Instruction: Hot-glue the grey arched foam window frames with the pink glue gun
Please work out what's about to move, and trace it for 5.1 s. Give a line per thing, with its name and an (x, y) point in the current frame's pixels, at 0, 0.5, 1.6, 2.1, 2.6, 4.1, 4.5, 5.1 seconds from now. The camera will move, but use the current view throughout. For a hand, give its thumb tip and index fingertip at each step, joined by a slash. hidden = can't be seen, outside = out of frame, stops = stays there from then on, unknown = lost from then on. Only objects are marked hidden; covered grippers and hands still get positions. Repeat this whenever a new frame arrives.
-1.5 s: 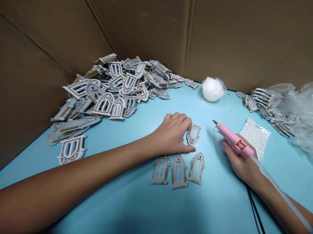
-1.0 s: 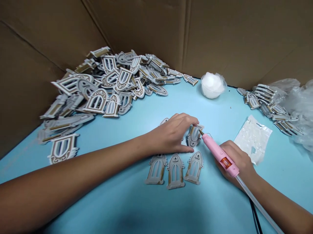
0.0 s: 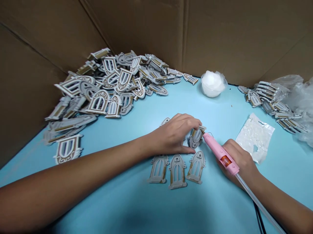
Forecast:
pink hot glue gun: (221, 154) (218, 155) (229, 136) (230, 136) (235, 138) (219, 160) stops
grey arched foam window frame: (196, 136) (195, 137) (193, 132) (195, 128) (249, 112) stops
grey arched foam window frame: (170, 148) (170, 148) (170, 148) (170, 148) (172, 139) (191, 142) stops
left hand: (195, 150)/(198, 132) (195, 150)/(197, 133) (189, 141)/(194, 115) (188, 140)/(187, 125) (180, 149)/(185, 122) (193, 156)/(206, 125) stops
right hand: (221, 153)/(220, 160) (221, 155)/(216, 157) (229, 145)/(225, 143) (230, 144)/(227, 143) (234, 146)/(230, 141) (219, 158)/(217, 165) stops

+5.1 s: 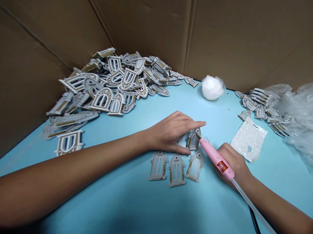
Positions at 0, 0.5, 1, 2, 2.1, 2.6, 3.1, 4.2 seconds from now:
pink hot glue gun: (217, 159) (216, 158) (212, 162) (228, 139) (228, 139) (227, 140) (223, 145) (220, 157)
grey arched foam window frame: (194, 139) (193, 138) (193, 139) (191, 137) (192, 139) (190, 135) (189, 133) (195, 140)
left hand: (192, 154)/(206, 127) (193, 154)/(205, 125) (195, 156)/(207, 127) (185, 140)/(198, 125) (182, 143)/(199, 130) (189, 146)/(186, 129) (186, 147)/(194, 124) (195, 156)/(206, 132)
right hand: (216, 157)/(215, 164) (216, 157)/(214, 163) (216, 159)/(208, 158) (224, 143)/(221, 139) (224, 143)/(221, 139) (223, 143)/(221, 139) (221, 148)/(217, 147) (218, 155)/(217, 163)

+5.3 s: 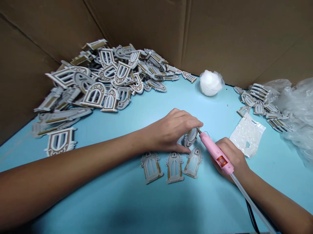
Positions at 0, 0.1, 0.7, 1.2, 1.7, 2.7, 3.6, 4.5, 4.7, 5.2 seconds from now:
pink hot glue gun: (216, 153) (216, 152) (213, 154) (223, 136) (226, 137) (228, 140) (228, 140) (229, 138) stops
grey arched foam window frame: (191, 136) (191, 136) (190, 138) (190, 134) (186, 129) (235, 105) stops
grey arched foam window frame: (159, 145) (159, 145) (159, 145) (159, 145) (159, 145) (165, 140) (182, 129) (181, 129) (181, 131) (181, 134)
left hand: (194, 150)/(203, 129) (194, 150)/(202, 128) (194, 152)/(204, 131) (193, 146)/(201, 125) (182, 139)/(189, 116) (161, 138)/(171, 125) (179, 115)/(183, 119) (187, 125)/(187, 126) (187, 127)/(188, 128) (186, 128)/(190, 130)
right hand: (215, 151)/(213, 156) (215, 152)/(211, 153) (215, 152)/(208, 152) (225, 144)/(221, 141) (225, 142)/(221, 138) (224, 142)/(221, 137) stops

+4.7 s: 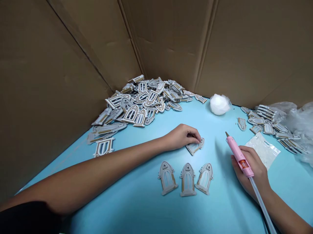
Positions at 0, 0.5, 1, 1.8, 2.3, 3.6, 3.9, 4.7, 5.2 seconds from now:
pink hot glue gun: (240, 157) (239, 155) (238, 155) (244, 152) (241, 149) (224, 167) stops
grey arched foam window frame: (195, 146) (195, 149) (194, 148) (199, 145) (195, 139) (204, 149) stops
left hand: (199, 143)/(200, 144) (198, 144)/(202, 146) (198, 146)/(200, 147) (198, 156)/(203, 144) (191, 152)/(201, 133) (201, 164)/(211, 140) (202, 164)/(211, 140) stops
right hand: (234, 158)/(232, 153) (233, 158)/(232, 153) (233, 157)/(232, 153) (234, 152)/(234, 149) (231, 152)/(231, 158) (225, 165)/(225, 174) (225, 164)/(226, 173) (223, 166)/(219, 168) (224, 168)/(219, 169)

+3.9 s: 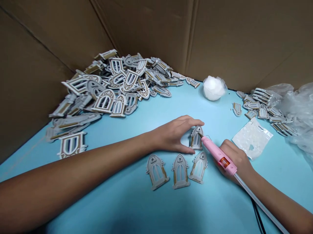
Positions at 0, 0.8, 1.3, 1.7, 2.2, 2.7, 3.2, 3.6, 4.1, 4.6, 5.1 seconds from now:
pink hot glue gun: (219, 155) (217, 156) (217, 156) (213, 161) (235, 137) (232, 138) (231, 142) (222, 154) stops
grey arched foam window frame: (197, 138) (196, 137) (196, 137) (196, 140) (193, 133) (190, 132) (191, 134) (195, 138) (196, 141) stops
left hand: (195, 154)/(205, 128) (195, 151)/(203, 126) (196, 152)/(204, 126) (200, 154)/(206, 134) (194, 149)/(201, 123) (189, 141)/(192, 127) (185, 146)/(197, 125) (194, 154)/(201, 128) (196, 157)/(203, 135) stops
right hand: (220, 152)/(221, 162) (218, 155)/(213, 156) (218, 156)/(213, 158) (222, 158)/(213, 159) (231, 141)/(229, 140) (229, 142)/(226, 140) (227, 144)/(225, 143) (218, 154)/(220, 159) (220, 155)/(223, 163) stops

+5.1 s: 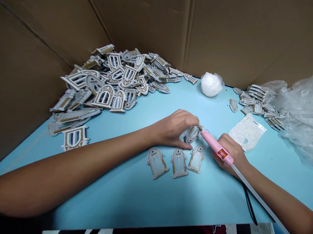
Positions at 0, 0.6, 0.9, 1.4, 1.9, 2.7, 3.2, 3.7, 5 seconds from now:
pink hot glue gun: (217, 147) (216, 148) (216, 148) (215, 147) (215, 140) (228, 134) (227, 133) (241, 129) (212, 163)
grey arched foam window frame: (193, 134) (193, 134) (193, 134) (193, 134) (192, 131) (190, 133) (195, 130) hidden (237, 121)
grey arched foam window frame: (196, 159) (196, 159) (196, 159) (196, 159) (196, 159) (196, 159) (196, 159) (196, 160) (185, 148)
left hand: (194, 149)/(199, 128) (193, 149)/(199, 129) (194, 149)/(200, 128) (194, 148)/(200, 129) (194, 145)/(197, 124) (188, 145)/(195, 120) (188, 141)/(182, 130) (193, 170)/(200, 142) (183, 160)/(192, 137)
right hand: (216, 147)/(218, 155) (216, 147)/(217, 155) (215, 147)/(217, 155) (214, 148)/(215, 153) (218, 144)/(214, 144) (224, 136)/(222, 135) (225, 137)/(222, 136) (232, 132)/(231, 132) (213, 157)/(212, 168)

